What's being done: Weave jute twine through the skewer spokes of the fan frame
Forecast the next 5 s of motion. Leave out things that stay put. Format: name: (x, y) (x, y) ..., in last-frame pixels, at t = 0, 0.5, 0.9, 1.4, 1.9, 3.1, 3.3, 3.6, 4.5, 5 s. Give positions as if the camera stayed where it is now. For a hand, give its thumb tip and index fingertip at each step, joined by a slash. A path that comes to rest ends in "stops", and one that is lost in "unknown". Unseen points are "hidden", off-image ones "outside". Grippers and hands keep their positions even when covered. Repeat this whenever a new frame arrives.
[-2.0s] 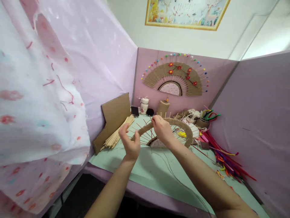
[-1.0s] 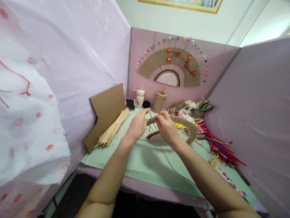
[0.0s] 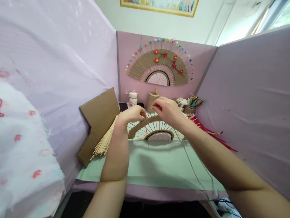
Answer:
semicircular skewer fan frame: (158, 127) (157, 125) (158, 124) (160, 124) (160, 124) (160, 124) (160, 124) (160, 123) (163, 124) (163, 124)
strand of jute twine: (185, 150) (182, 152) (177, 154) (176, 153) (179, 154) (194, 155) (193, 155) (187, 152) (184, 152) (199, 157)
left hand: (142, 119)/(145, 121) (142, 117)/(145, 117) (144, 117)/(150, 114) (153, 110)/(155, 110) (152, 111)/(155, 111) (154, 111)/(156, 111) (154, 111)/(155, 110) (155, 111)/(155, 110) (162, 110)/(167, 107) (161, 110)/(167, 107)
right hand: (153, 106)/(152, 109) (157, 108)/(156, 111) (164, 111)/(163, 114) (164, 112)/(164, 114) (165, 112)/(165, 115) (162, 98)/(160, 100) (161, 98)/(159, 100) (169, 105)/(168, 107) (172, 113)/(172, 115) (176, 101)/(175, 102)

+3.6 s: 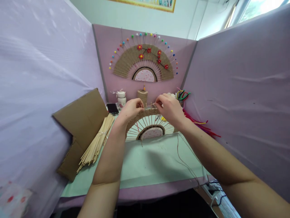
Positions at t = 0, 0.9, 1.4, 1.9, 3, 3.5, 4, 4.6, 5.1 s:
semicircular skewer fan frame: (150, 122) (152, 122) (153, 122) (154, 122) (158, 124) (158, 123) (159, 122) (158, 122) (154, 122)
strand of jute twine: (178, 147) (175, 147) (188, 150) (174, 148) (174, 149) (176, 147) (196, 150) (186, 151) (193, 155)
left hand: (144, 110)/(143, 109) (150, 108)/(155, 104) (150, 108)/(155, 104) (149, 107)/(154, 103) (163, 109)/(168, 97) (161, 109)/(164, 99) (160, 109)/(163, 99) (159, 109)/(162, 102) (152, 104)/(155, 103)
right hand: (157, 102)/(156, 105) (161, 110)/(161, 112) (163, 97)/(162, 99) (166, 111)/(166, 113) (168, 114)/(168, 116) (175, 115)/(175, 118) (183, 107)/(182, 109) (179, 116)/(179, 119) (176, 118)/(176, 120)

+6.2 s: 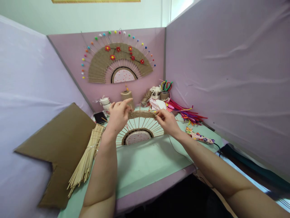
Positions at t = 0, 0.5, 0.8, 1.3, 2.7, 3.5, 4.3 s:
strand of jute twine: (173, 146) (174, 145) (174, 145) (181, 146) (165, 148) stops
colorful patterned hot glue gun: (195, 136) (195, 136) (195, 136) (195, 136) (192, 134) (194, 110) (145, 114)
left hand: (128, 108)/(133, 100) (129, 113)/(126, 94) (128, 113)/(126, 94) (128, 113)/(126, 95) (129, 111)/(127, 96) (128, 112)/(128, 98) (132, 111)/(130, 97)
right hand: (157, 116)/(158, 119) (156, 116)/(157, 119) (156, 116)/(157, 119) (158, 106)/(159, 108) (200, 137)/(201, 132) (194, 118)/(193, 112) (146, 119)/(149, 113)

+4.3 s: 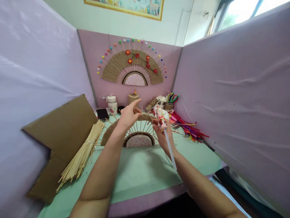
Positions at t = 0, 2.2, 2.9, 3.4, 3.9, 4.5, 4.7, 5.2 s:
strand of jute twine: (166, 157) (166, 157) (166, 157) (166, 157) (166, 157) (166, 157) (167, 158) (181, 157)
colorful patterned hot glue gun: (161, 119) hidden (159, 123) (159, 122) (176, 133) (193, 144) (200, 149) (200, 149)

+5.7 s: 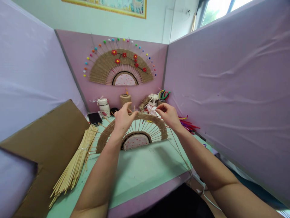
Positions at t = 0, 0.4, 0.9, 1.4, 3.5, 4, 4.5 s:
strand of jute twine: (178, 147) (178, 148) (172, 152) (170, 151) (169, 155) stops
left hand: (137, 111)/(132, 103) (137, 112)/(132, 103) (138, 112)/(134, 103) (135, 111)/(133, 100) (127, 113)/(126, 99) (126, 113)/(128, 100) (125, 112)/(128, 101)
right hand: (156, 109)/(156, 110) (155, 106)/(155, 107) (161, 115)/(159, 114) (160, 117)/(162, 116) (192, 141)/(189, 134) unknown

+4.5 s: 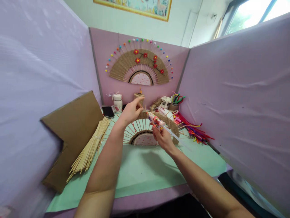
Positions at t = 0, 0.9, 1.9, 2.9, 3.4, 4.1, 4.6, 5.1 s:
colorful patterned hot glue gun: hidden (155, 120) (155, 120) (180, 130) (201, 147) (206, 151) stops
left hand: (141, 109)/(145, 99) (141, 109)/(145, 98) (141, 109)/(145, 98) (141, 109)/(145, 98) (141, 109)/(144, 97) (142, 110)/(144, 98) (142, 109)/(144, 98) (152, 108)/(154, 98)

